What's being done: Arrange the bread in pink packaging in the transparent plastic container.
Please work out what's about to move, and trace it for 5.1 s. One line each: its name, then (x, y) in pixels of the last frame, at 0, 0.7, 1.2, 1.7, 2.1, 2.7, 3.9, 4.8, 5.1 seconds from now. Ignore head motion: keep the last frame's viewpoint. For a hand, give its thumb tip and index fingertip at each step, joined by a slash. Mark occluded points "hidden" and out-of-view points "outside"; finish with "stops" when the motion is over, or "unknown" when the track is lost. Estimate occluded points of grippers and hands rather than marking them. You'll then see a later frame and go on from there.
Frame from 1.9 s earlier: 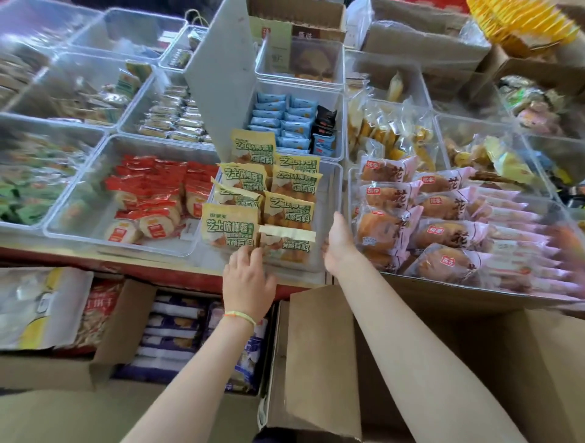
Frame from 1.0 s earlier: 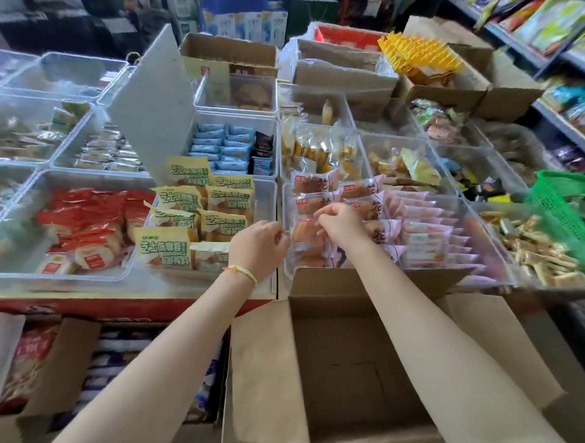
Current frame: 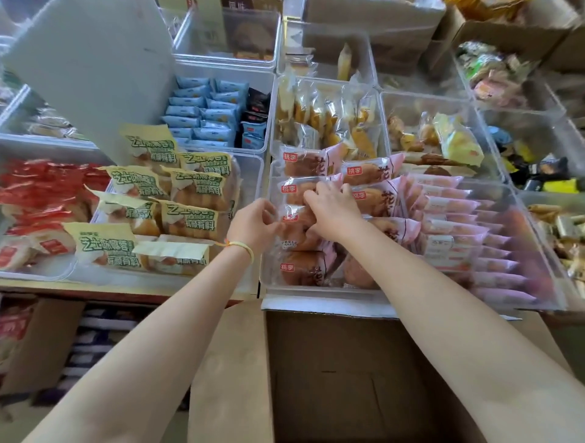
pink-wrapped bread packet: (298, 228) (304, 229) (304, 229) (304, 229) (304, 229) (304, 229) (315, 237) (320, 229) (317, 227)
pink-wrapped bread packet: (304, 268) (303, 270) (301, 269) (303, 269) (301, 271) (318, 272) (307, 273) stops
pink-wrapped bread packet: (393, 229) (393, 229) (393, 229) (393, 229) (393, 229) (393, 229) (371, 236) (371, 235) (366, 232)
pink-wrapped bread packet: (362, 273) (362, 273) (362, 273) (362, 273) (362, 273) (374, 273) (384, 274) stops
left hand: (281, 224)/(274, 214) (282, 253)/(284, 246) (281, 264)/(286, 236) (276, 258)/(278, 248) (270, 251)/(272, 247) (313, 269)/(315, 269) (304, 248)/(315, 217) (335, 231)/(318, 216) (328, 216)/(326, 188)
right hand: (309, 228)/(311, 201) (335, 254)/(325, 255) (331, 254)/(320, 243) (340, 256)/(325, 261) (334, 260)/(324, 265) (371, 281)/(366, 246) (368, 228)/(375, 212) (363, 223)/(362, 213) (348, 217)/(360, 191)

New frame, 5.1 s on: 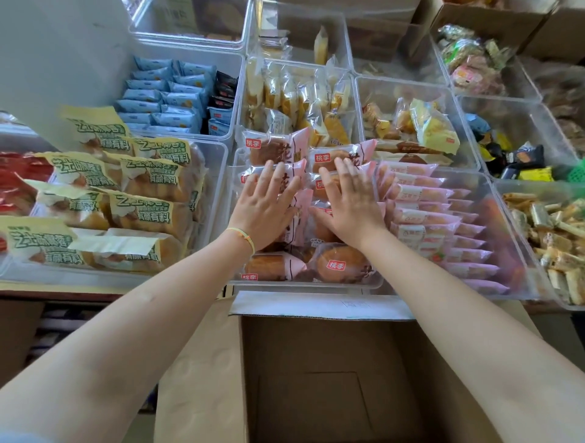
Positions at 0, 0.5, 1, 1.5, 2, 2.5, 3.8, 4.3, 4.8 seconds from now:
pink-wrapped bread packet: (282, 217) (284, 220) (259, 215) (268, 206) (273, 222) (258, 261) (265, 267) stops
pink-wrapped bread packet: (271, 267) (271, 267) (271, 267) (274, 266) (275, 263) hidden hidden (267, 250) (278, 248)
left hand: (294, 206)/(292, 176) (298, 211)/(299, 173) (246, 223)/(237, 233) (246, 255)/(249, 251) (249, 252)/(247, 233) (235, 247)/(243, 231) (257, 258)/(260, 253) (263, 267)/(262, 261) (249, 231)/(249, 229)
right hand: (314, 207)/(329, 179) (313, 201)/(324, 167) (256, 225)/(261, 196) (272, 224)/(285, 196) (279, 247)/(277, 210) (273, 270)/(264, 246) (287, 267)/(279, 263) (285, 266)/(284, 263) (306, 222)/(305, 199)

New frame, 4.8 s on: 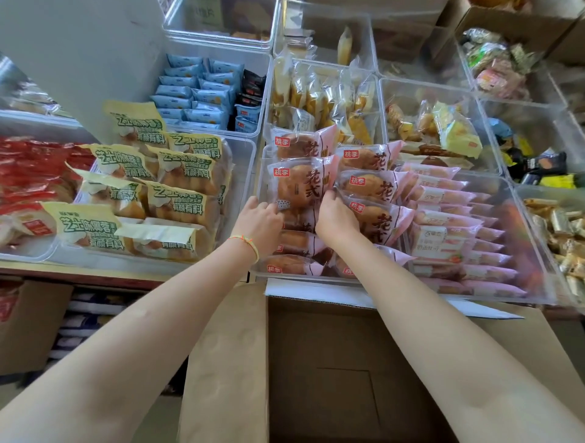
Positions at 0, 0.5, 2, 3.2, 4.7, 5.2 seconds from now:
pink-wrapped bread packet: (376, 221) (376, 221) (360, 218) (316, 205) (322, 199) (322, 201)
pink-wrapped bread packet: (367, 262) (367, 262) (367, 262) (367, 260) (318, 242) (316, 241)
pink-wrapped bread packet: hidden hidden hidden hidden (344, 262) (347, 249)
left hand: (275, 226)/(274, 223) (285, 232)/(277, 205) (303, 216)/(300, 205) (307, 221)/(305, 176) (311, 256)/(310, 189) (311, 257)/(311, 191)
right hand: (330, 219)/(330, 197) (329, 220)/(328, 200) (343, 198)/(367, 184) (355, 277)/(356, 244) (346, 271)/(343, 242) (356, 255)/(343, 221)

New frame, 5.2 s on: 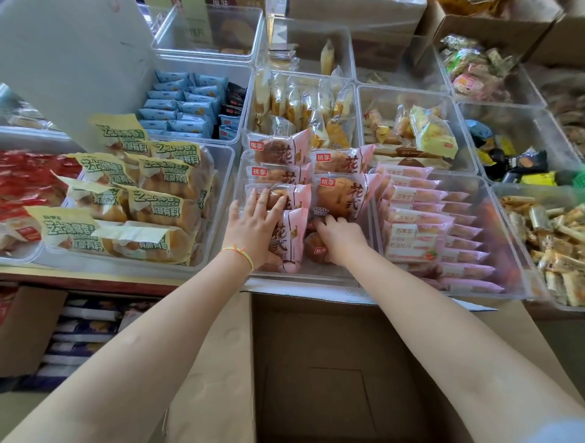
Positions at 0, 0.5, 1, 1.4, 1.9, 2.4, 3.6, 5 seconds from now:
pink-wrapped bread packet: (279, 197) (279, 201) (272, 198) (344, 231) (331, 217) (332, 260) (330, 268) (332, 270)
pink-wrapped bread packet: (281, 237) (279, 243) (273, 246) (278, 209) (272, 211) stops
pink-wrapped bread packet: (319, 248) (325, 254) (325, 254) (325, 254) (327, 258) hidden (334, 244) (330, 244)
left hand: (285, 256)/(282, 192) (279, 256)/(277, 211) (274, 258)/(276, 210) (274, 216)/(271, 189) (297, 252)/(288, 258) (296, 247)/(303, 245) (312, 263)/(312, 260) (288, 252)/(297, 247)
right hand: (331, 254)/(319, 222) (296, 185)/(303, 177) (268, 214)/(283, 188) (339, 238)/(343, 213) (347, 216)/(342, 207) (347, 254)/(337, 244) (356, 268)/(345, 260) (353, 235)/(340, 229)

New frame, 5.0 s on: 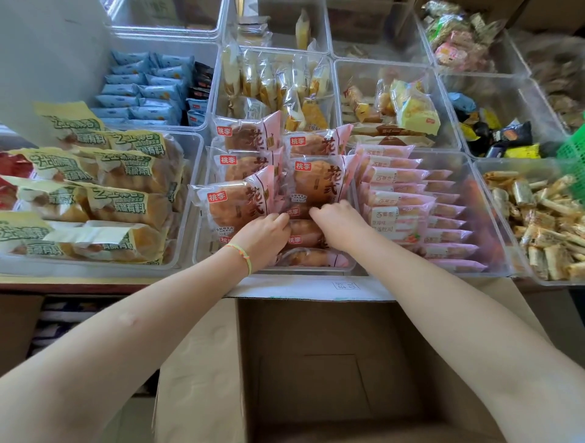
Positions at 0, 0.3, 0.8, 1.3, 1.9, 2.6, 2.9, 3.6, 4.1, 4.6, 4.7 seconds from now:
pink-wrapped bread packet: (237, 204) (237, 204) (237, 204) (251, 192) (247, 187) (250, 185) (254, 183) (250, 187) (250, 187) (260, 188) (260, 189)
pink-wrapped bread packet: (321, 181) (321, 181) (321, 181) (298, 189) (224, 226) (244, 224) (246, 220) (228, 224) (231, 218) (240, 229) (245, 227)
pink-wrapped bread packet: (316, 142) (316, 142) (316, 142) (316, 142) (316, 142) (308, 150) (309, 169) (269, 235) (218, 257) (290, 208) (302, 176)
left hand: (266, 243)/(275, 237) (281, 235)/(287, 229) (277, 241)/(284, 228) (246, 205)/(259, 161) (198, 180)/(209, 166) (274, 238)/(271, 177) (274, 235)/(273, 176) (236, 237)/(226, 184) (211, 225)/(203, 206) (235, 219)/(238, 182) (262, 219)/(265, 181)
right hand: (332, 222)/(319, 215) (327, 225)/(313, 211) (315, 225)/(307, 220) (302, 202)/(314, 172) (229, 235)/(225, 191) (299, 171)/(311, 119) (302, 182)/(313, 153) (257, 259)/(256, 210) (220, 262)/(214, 220) (309, 206)/(301, 165) (316, 183)/(317, 147)

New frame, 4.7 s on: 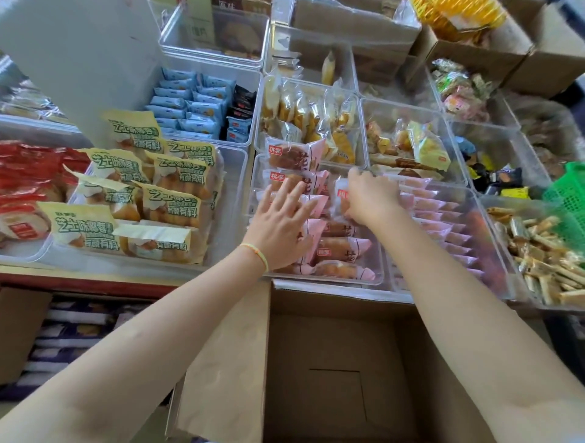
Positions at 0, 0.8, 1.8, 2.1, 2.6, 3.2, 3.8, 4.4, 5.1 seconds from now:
pink-wrapped bread packet: (302, 205) (296, 202) (297, 205) (291, 206) (296, 206) (290, 206) (290, 206) (300, 205) (302, 207)
pink-wrapped bread packet: (300, 237) (298, 235) (298, 238) (289, 240) (289, 240) (289, 240) (283, 242) (297, 241) (294, 237)
pink-wrapped bread packet: (352, 197) (349, 169) stops
left hand: (313, 232)/(316, 198) (315, 221)/(312, 190) (317, 221)/(313, 190) (274, 197)/(263, 176) (292, 200)/(287, 177) (272, 196)/(264, 176) (248, 225)/(247, 225) (312, 245)/(308, 199) (310, 246)/(307, 195)
right hand: (359, 204)/(360, 173) (319, 181)/(338, 152) (293, 148)/(299, 128) (322, 188)/(321, 199) (307, 187)/(311, 187) (318, 194)/(323, 203) (319, 234)/(315, 232) (330, 204)/(327, 196) (289, 180)/(287, 179)

